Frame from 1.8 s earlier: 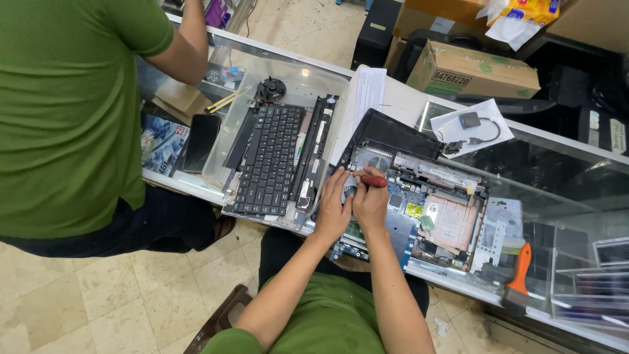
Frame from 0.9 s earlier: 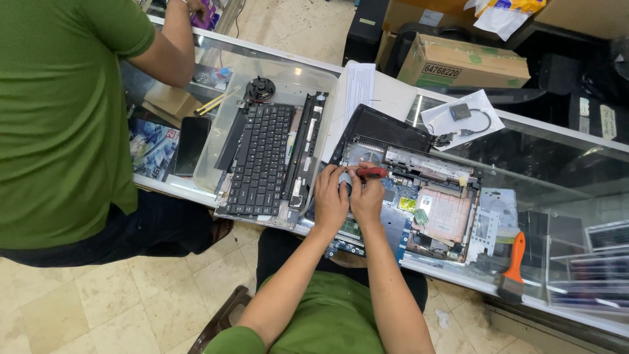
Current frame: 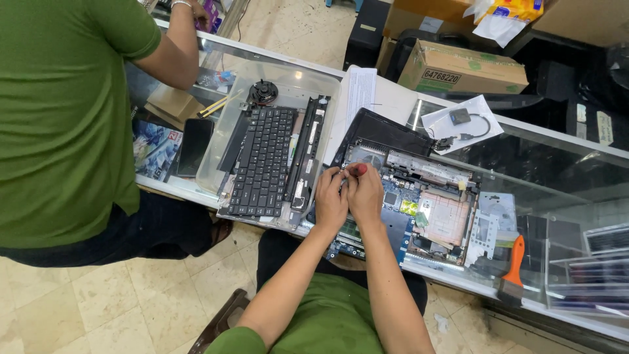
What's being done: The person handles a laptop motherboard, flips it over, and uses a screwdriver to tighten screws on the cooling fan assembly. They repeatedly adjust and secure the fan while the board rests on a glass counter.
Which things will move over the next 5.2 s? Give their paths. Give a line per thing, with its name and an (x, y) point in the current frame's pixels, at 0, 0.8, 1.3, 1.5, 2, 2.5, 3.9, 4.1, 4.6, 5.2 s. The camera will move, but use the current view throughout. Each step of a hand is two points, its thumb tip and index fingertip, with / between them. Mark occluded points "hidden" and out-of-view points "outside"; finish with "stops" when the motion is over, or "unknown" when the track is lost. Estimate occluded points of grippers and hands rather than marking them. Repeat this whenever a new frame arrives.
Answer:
red-handled screwdriver: (360, 170) (359, 161) (395, 173) (392, 178) (392, 182) (395, 181) (369, 173) (364, 168) (361, 168) (363, 162)
left hand: (345, 183)/(346, 176) (348, 174)/(348, 175) (350, 176)/(347, 175) (347, 175)/(346, 174) (351, 171)/(351, 172) (353, 189)/(345, 173) (356, 203)/(342, 179) stops
right hand: (346, 171)/(348, 170) (348, 167)/(350, 164) (380, 174)/(381, 167) (379, 180)/(379, 173) (378, 182)/(378, 175) (379, 179)/(388, 173) (358, 174)/(363, 169) (353, 173)/(360, 162) (355, 170)/(359, 160) (359, 163)/(365, 158)

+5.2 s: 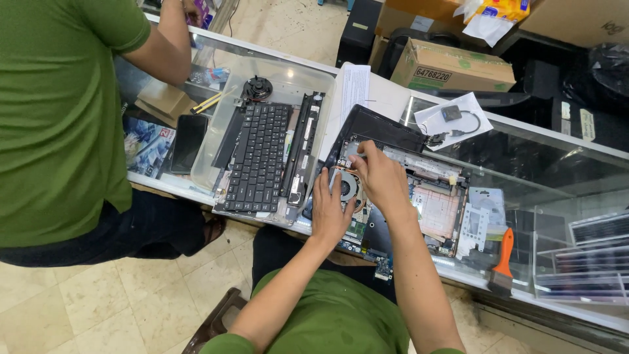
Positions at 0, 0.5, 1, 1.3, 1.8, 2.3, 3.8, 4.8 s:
red-handled screwdriver: (358, 157) (360, 161) (358, 158) (360, 157) (365, 161) (407, 198) (391, 232) (398, 232)
left hand: (354, 198)/(338, 174) (353, 198)/(339, 175) (353, 199)/(339, 175) (352, 199)/(338, 175) (352, 199)/(339, 175) (349, 191)/(354, 181) (374, 228)/(380, 213) (378, 232)/(386, 216)
right hand: (354, 158)/(360, 153) (355, 161)/(356, 153) (356, 159)/(359, 156) (355, 160)/(359, 158) (360, 159)/(366, 160) (418, 192)/(411, 193) (374, 229)/(376, 228) (382, 228)/(383, 226)

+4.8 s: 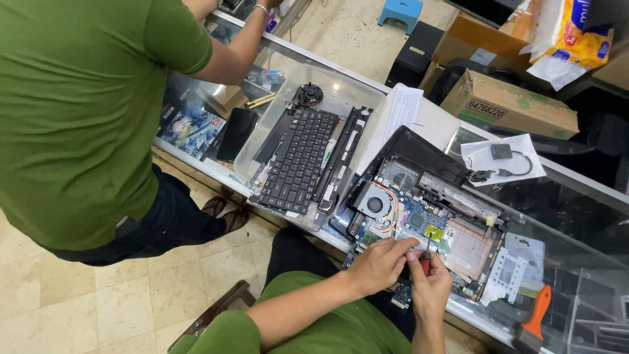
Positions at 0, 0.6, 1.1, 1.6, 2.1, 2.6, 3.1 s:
red-handled screwdriver: (426, 262) (432, 259) (462, 267) (552, 263) (552, 264) (531, 284) (515, 286)
left hand: (406, 257)/(418, 243) (410, 257)/(408, 237) (411, 268)/(413, 242) (374, 254)/(378, 245) (375, 254)/(380, 248) (372, 241)/(378, 233) (389, 210)/(374, 183)
right hand: (410, 255)/(410, 253) (418, 250)/(419, 252) (451, 255)/(449, 258) (545, 255)/(547, 266) (544, 257)/(550, 265) (521, 275)/(535, 278) (508, 281)/(518, 282)

